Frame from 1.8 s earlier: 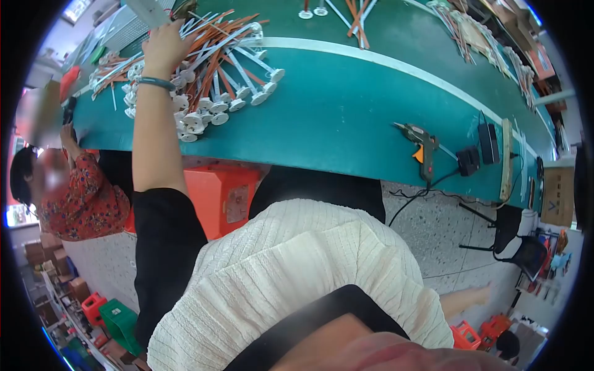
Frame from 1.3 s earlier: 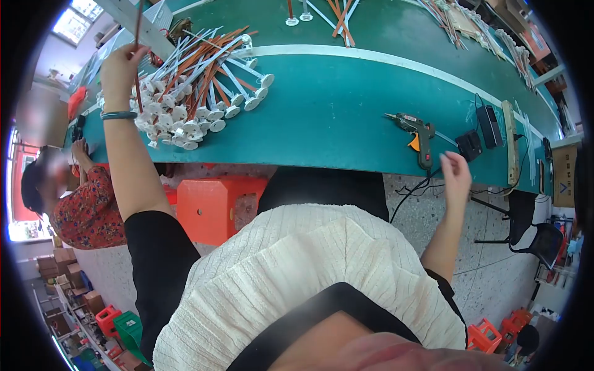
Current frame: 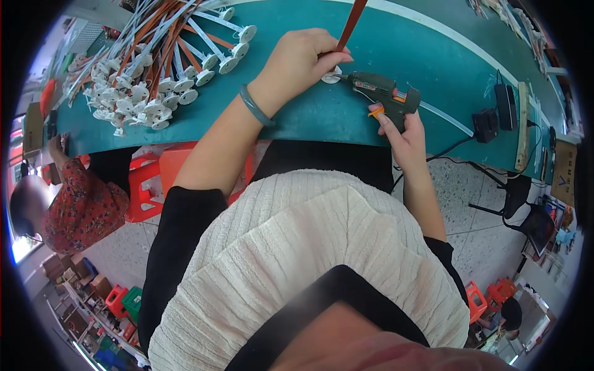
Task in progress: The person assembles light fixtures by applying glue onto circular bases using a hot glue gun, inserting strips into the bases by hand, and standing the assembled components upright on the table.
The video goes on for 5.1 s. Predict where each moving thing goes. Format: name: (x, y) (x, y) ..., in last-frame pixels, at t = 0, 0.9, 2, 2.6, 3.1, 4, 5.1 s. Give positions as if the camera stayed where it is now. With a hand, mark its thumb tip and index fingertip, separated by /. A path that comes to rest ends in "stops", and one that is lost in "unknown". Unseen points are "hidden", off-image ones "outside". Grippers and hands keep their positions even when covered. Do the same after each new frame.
dark green hot glue gun: (385, 95) (381, 91) (394, 95) (392, 97) (392, 99) (392, 105) (434, 81)
brown and gray strip with round white base: (346, 37) (345, 36) (376, 34) (362, 38) (359, 38) (351, 30) outside
left hand: (344, 60)/(343, 52) (347, 60)/(342, 53) (356, 59)/(364, 54) (356, 58)/(364, 55) (356, 58)/(363, 55) (351, 50)/(358, 45) outside
right hand: (382, 117)/(388, 93) (377, 114)/(382, 100) (389, 117)/(394, 99) (385, 119)/(393, 108) (384, 121)/(391, 108) (390, 130)/(393, 112) (432, 107)/(425, 85)

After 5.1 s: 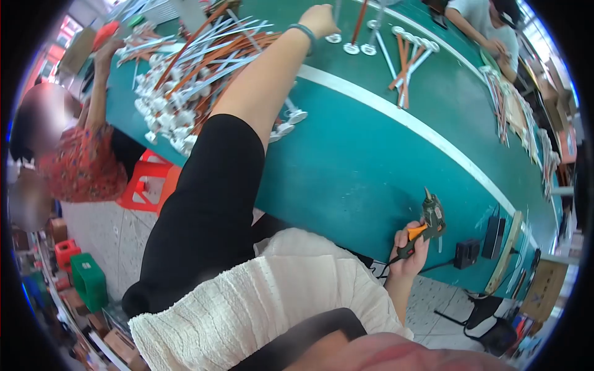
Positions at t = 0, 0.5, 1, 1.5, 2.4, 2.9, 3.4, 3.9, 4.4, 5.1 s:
dark green hot glue gun: (432, 218) (432, 218) (404, 183) (350, 128) (286, 103) (419, 187) (443, 269) (433, 259) (418, 252) (409, 248)
brown and gray strip with round white base: hidden hidden hidden (160, 150) (191, 141) (127, 81) (273, 117) (420, 182) (419, 194) (418, 203)
left hand: (329, 24)/(326, 17) (203, 40)/(193, 36) unknown

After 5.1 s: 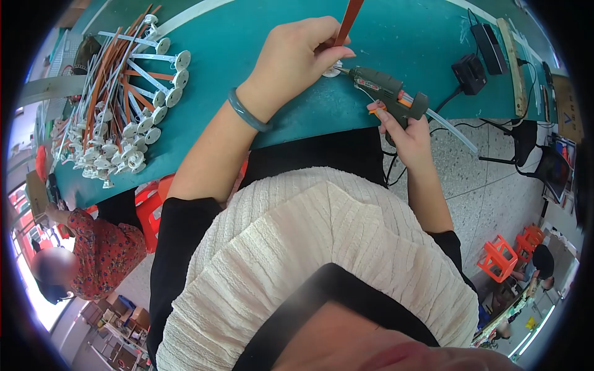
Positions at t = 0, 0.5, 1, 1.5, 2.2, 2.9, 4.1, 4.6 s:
dark green hot glue gun: (388, 93) (389, 91) (386, 90) (384, 90) (384, 92) (384, 93) (373, 87) (374, 87)
brown and gray strip with round white base: (344, 31) (348, 34) (342, 37) (347, 28) (346, 32) (338, 30) (330, 29) (330, 31)
left hand: (352, 54)/(338, 43) (347, 60)/(334, 52) (342, 58)/(332, 54) (345, 56)/(332, 51) (347, 58)/(333, 52) (340, 52)/(336, 46) (326, 47)/(335, 41) (328, 47)/(335, 41)
right hand: (379, 110)/(377, 102) (378, 111)/(377, 102) (375, 109)/(375, 102) (375, 109)/(378, 103) (373, 114)/(378, 109) (375, 116)/(377, 106) (363, 107)/(368, 99) (365, 109)/(369, 97)

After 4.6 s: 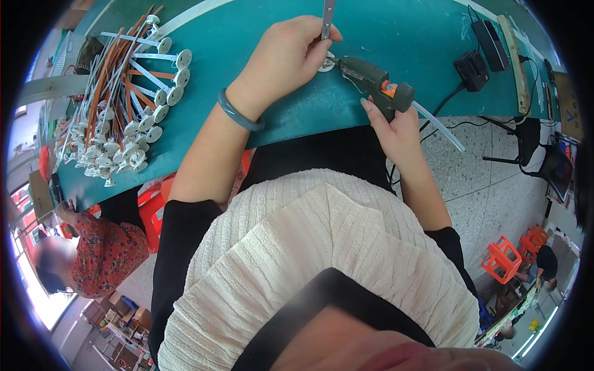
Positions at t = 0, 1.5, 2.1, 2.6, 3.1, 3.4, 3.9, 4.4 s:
dark green hot glue gun: (375, 83) (390, 15) (442, 59) (440, 56) (452, 65) (451, 83) (453, 82) (520, 157)
brown and gray strip with round white base: (328, 25) outside outside outside outside stops
left hand: (327, 43)/(334, 36) (293, 7)/(297, 1) outside outside (319, 50)/(323, 27) (362, 57)/(365, 39) (363, 66)/(366, 36) (316, 93)/(317, 81)
right hand: (366, 105)/(370, 93) (403, 40)/(374, 35) (444, 78)/(424, 69) (444, 78)/(422, 70) (452, 86)/(433, 75) (441, 99)/(430, 90) (440, 98)/(430, 87) (534, 170)/(532, 154)

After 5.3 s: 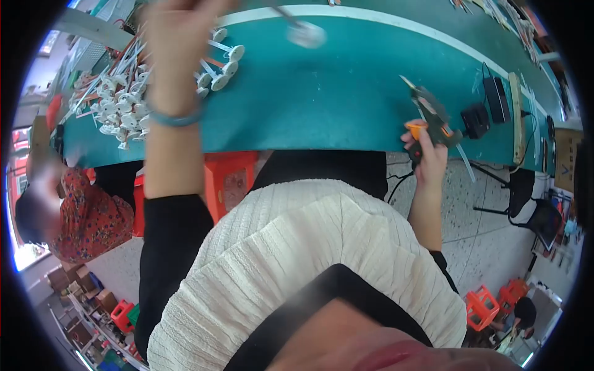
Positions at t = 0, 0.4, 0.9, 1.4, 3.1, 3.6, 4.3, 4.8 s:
dark green hot glue gun: (432, 117) (409, 116) (388, 102) (388, 101) (389, 99) (389, 101) (383, 105) (428, 97)
brown and gray strip with round white base: (283, 15) (368, 45) (360, 49) (362, 47) hidden hidden (359, 45) outside
left hand: outside (365, 60)/(365, 52) (360, 63)/(356, 57) (360, 64)/(357, 57) unknown
right hand: (421, 129)/(418, 119) (399, 132)/(397, 120) (378, 118)/(381, 109) (377, 116)/(382, 114) (379, 115)/(382, 111) (378, 117)/(382, 111) (377, 121)/(381, 117) (431, 114)/(418, 110)

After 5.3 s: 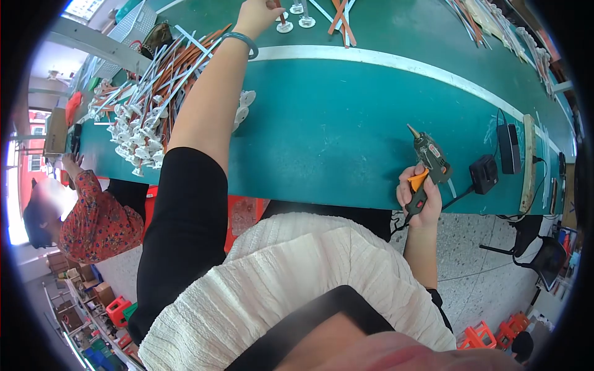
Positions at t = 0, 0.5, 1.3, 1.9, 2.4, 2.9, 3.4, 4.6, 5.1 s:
dark green hot glue gun: (431, 160) (432, 162) (433, 160) (433, 163) (416, 173) (378, 155) (374, 150) (392, 165) (377, 156)
brown and gray strip with round white base: hidden hidden (189, 57) (192, 57) (312, 119) (335, 111) (341, 109) (339, 117) (338, 112)
left hand: (274, 9)/(271, 5) (278, 47)/(287, 35) (290, 120)/(300, 105) (179, 63)/(169, 64) (316, 99)/(310, 92) (340, 117)/(339, 109) (343, 119)/(342, 109) (342, 119)/(351, 112) (339, 118)/(349, 111)
right hand: (432, 178)/(419, 171) (429, 180)/(418, 174) (431, 180)/(419, 173) (430, 182)/(420, 175) (405, 190)/(400, 178) (368, 174)/(366, 166) (363, 168)/(363, 162) (378, 181)/(375, 173) (364, 176)/(369, 169)

